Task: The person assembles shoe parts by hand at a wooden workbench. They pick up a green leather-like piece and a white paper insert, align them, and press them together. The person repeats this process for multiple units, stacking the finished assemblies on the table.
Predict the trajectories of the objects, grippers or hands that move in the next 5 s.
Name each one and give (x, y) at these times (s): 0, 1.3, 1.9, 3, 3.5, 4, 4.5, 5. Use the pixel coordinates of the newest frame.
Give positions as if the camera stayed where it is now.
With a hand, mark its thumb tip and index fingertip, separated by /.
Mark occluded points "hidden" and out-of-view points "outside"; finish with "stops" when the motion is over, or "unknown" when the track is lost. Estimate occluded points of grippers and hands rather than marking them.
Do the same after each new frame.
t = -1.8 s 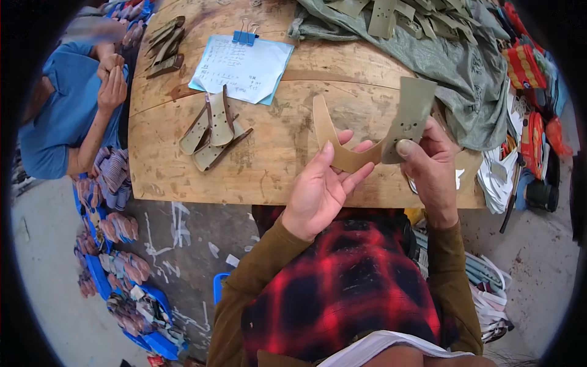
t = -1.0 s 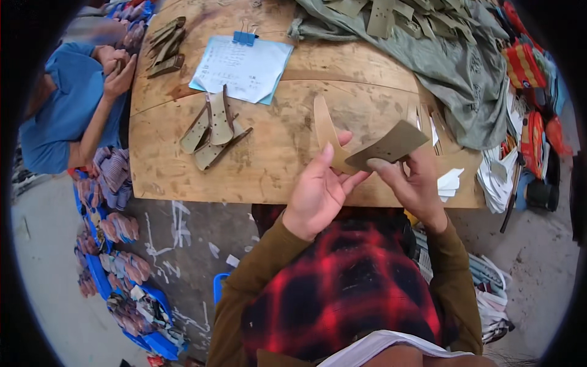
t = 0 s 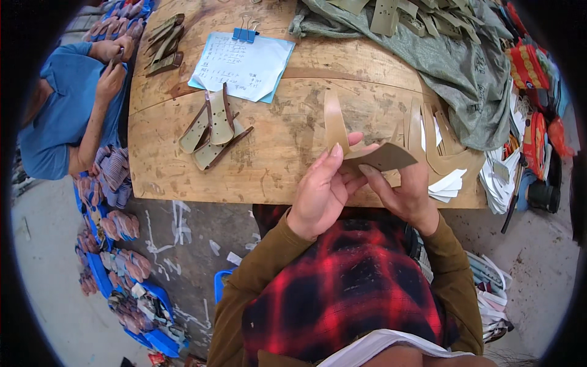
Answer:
green perforated shoe piece: (381, 158) (362, 186) (353, 183) (358, 187) (369, 178) (334, 182) (336, 196) (358, 179)
tan U-shaped strip: (342, 154) (373, 175) (362, 171) (342, 187) (356, 167) (342, 143) (358, 162) (362, 156)
left hand: (335, 145)/(360, 135) (343, 192)/(352, 172) (325, 163)/(337, 165) (353, 152)/(353, 167) (359, 182)/(358, 184) (333, 167)/(335, 151) (341, 190)/(331, 177) (347, 172)/(345, 171)
right hand: (367, 171)/(372, 150) (360, 198)/(363, 183) (359, 193)/(359, 178) (358, 203)/(349, 167) (365, 195)/(363, 170) (409, 165)/(388, 131) (373, 152)/(359, 154) (369, 158)/(362, 153)

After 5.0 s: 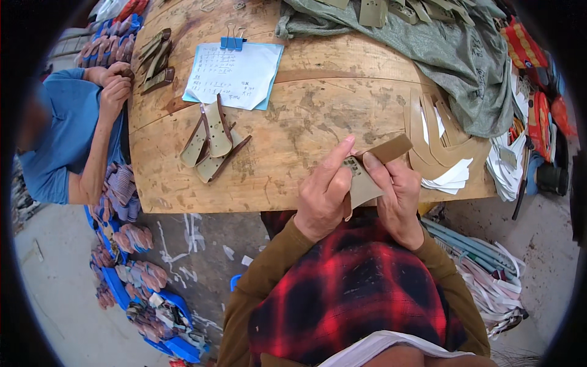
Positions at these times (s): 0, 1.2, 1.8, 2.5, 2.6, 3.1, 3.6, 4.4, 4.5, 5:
green perforated shoe piece: (360, 182) (348, 154) (353, 191) (273, 150) (308, 153) (290, 155) (230, 157) stops
tan U-shaped strip: (362, 157) (361, 160) (364, 188) (284, 149) (319, 153) (294, 147) (241, 157) stops
tan U-shaped strip: hidden hidden hidden hidden hidden hidden (423, 165) (420, 168) (414, 164) (385, 155)
left hand: (349, 174)/(346, 173) (354, 162)/(349, 153) (361, 185)/(370, 187) (274, 151)/(283, 145) (309, 147)/(318, 133) (281, 133)/(293, 125) (312, 152)/(301, 127) (412, 187)/(416, 158) (407, 183)/(410, 155) (388, 164)/(393, 160)
right hand: (370, 158)/(362, 153) (387, 150)/(376, 140) (408, 129)/(397, 132) (450, 152)/(447, 143) (419, 161)/(413, 153) (381, 167)/(372, 156) (442, 160)/(447, 154) (434, 155)/(441, 151) (433, 150)/(439, 148) (405, 152)/(402, 147)

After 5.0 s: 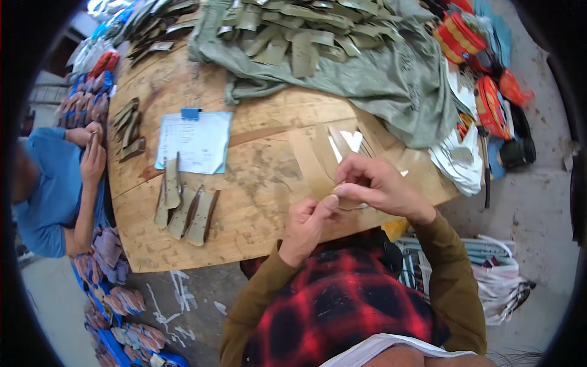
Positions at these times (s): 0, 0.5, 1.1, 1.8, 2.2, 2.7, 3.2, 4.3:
green perforated shoe piece: (302, 55) (302, 49) (346, 147) (329, 178) (336, 168) (325, 182) (323, 187) (316, 222)
tan U-shaped strip: (328, 193) (265, 189) (291, 189) (298, 203) (297, 203) (298, 204) (294, 204) (303, 210)
left hand: (331, 200)/(337, 195) (255, 189)/(266, 172) (267, 186)/(284, 169) (275, 195)/(295, 178) (274, 196)/(296, 180) (277, 196)/(299, 179) (279, 196)/(299, 181) (292, 218)/(292, 209)
right hand: (341, 186)/(340, 181) (310, 55)/(301, 53) (334, 171)/(323, 137) (325, 205)/(320, 166) (327, 193)/(322, 166) (319, 204)/(316, 179) (318, 208)/(316, 187) (324, 222)/(319, 212)

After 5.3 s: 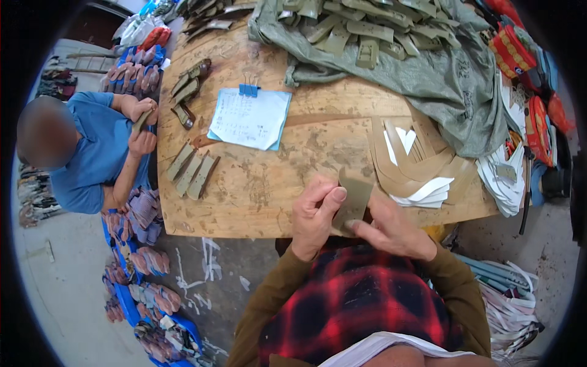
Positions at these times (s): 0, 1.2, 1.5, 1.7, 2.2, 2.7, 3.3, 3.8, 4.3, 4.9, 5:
green perforated shoe piece: (352, 204) (334, 213) (341, 208) (347, 199) (352, 190) (346, 202) (225, 184) (210, 172) stops
tan U-shaped strip: (339, 195) (344, 184) (346, 185) (351, 183) (348, 177) (358, 198) (234, 183) (217, 172) stops
tan U-shaped strip: hidden hidden hidden hidden hidden hidden hidden (403, 185) (391, 184) (391, 166) (375, 158)
left hand: (338, 188)/(346, 190) (337, 212)/(329, 204) (333, 208)/(332, 201) (340, 201)/(338, 191) (340, 196)/(343, 181) (352, 202)/(357, 195) (225, 188)/(216, 180) (401, 203)/(400, 180) (380, 179)/(377, 170) (391, 178)/(391, 166) (380, 167)/(385, 160)
right hand: (356, 223)/(347, 189) (352, 181)/(340, 182) (354, 188)/(347, 182) (357, 185)/(347, 178) (384, 179)/(363, 176) (357, 185)/(351, 187) (419, 161)/(421, 158) (417, 168)/(421, 164) (416, 147)/(416, 143) (402, 153)/(405, 151) (387, 143)/(390, 143)

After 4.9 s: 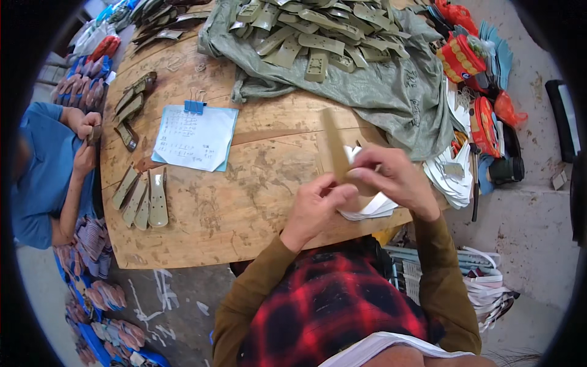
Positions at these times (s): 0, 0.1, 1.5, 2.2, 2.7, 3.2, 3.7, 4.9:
green perforated shoe piece: hidden hidden (341, 180) (332, 206) (332, 207) (325, 236) (317, 229) (307, 226)
tan U-shaped strip: (347, 179) (331, 173) (298, 210) (300, 218) (299, 215) (300, 219) (310, 214) (294, 219)
left hand: (348, 191)/(346, 178) (336, 181)/(340, 173) (280, 199)/(306, 190) (288, 203)/(315, 197) (290, 203)/(318, 195) (287, 218)/(288, 215) (296, 229)/(298, 213) (297, 208)/(296, 214)
right hand: (359, 165)/(361, 163) (345, 157)/(346, 157) (337, 196)/(335, 169) (332, 220)/(315, 201) (330, 220)/(321, 200) (332, 237)/(326, 227) (324, 232)/(320, 221) (313, 241)/(300, 216)

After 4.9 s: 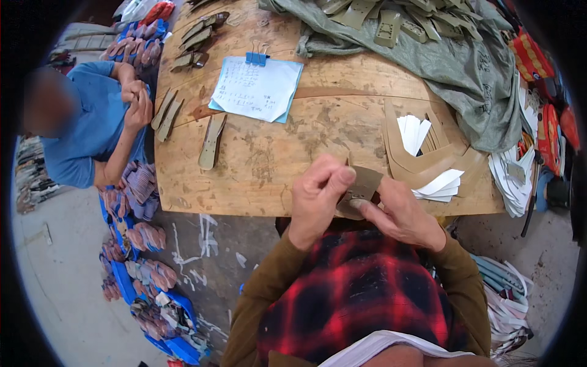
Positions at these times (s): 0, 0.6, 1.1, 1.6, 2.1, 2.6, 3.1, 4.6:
green perforated shoe piece: (360, 191) (362, 186) (336, 199) (349, 188) (360, 180) (360, 166) (356, 195) (232, 150)
tan U-shaped strip: (347, 182) (349, 178) (351, 166) (352, 171) (366, 169) (368, 162) (368, 192) (242, 150)
left hand: (352, 170)/(350, 177) (357, 191)/(351, 184) (337, 192)/(332, 179) (339, 188)/(337, 182) (351, 182)/(347, 176) (357, 176)/(351, 164) (361, 199)/(361, 198) (315, 142)/(332, 138)
right hand: (363, 208)/(354, 179) (364, 199)/(358, 176) (368, 184)/(359, 166) (362, 170)/(356, 167) (383, 169)/(367, 167) (422, 156)/(404, 143) (387, 146)/(378, 150) (387, 35)/(396, 18)

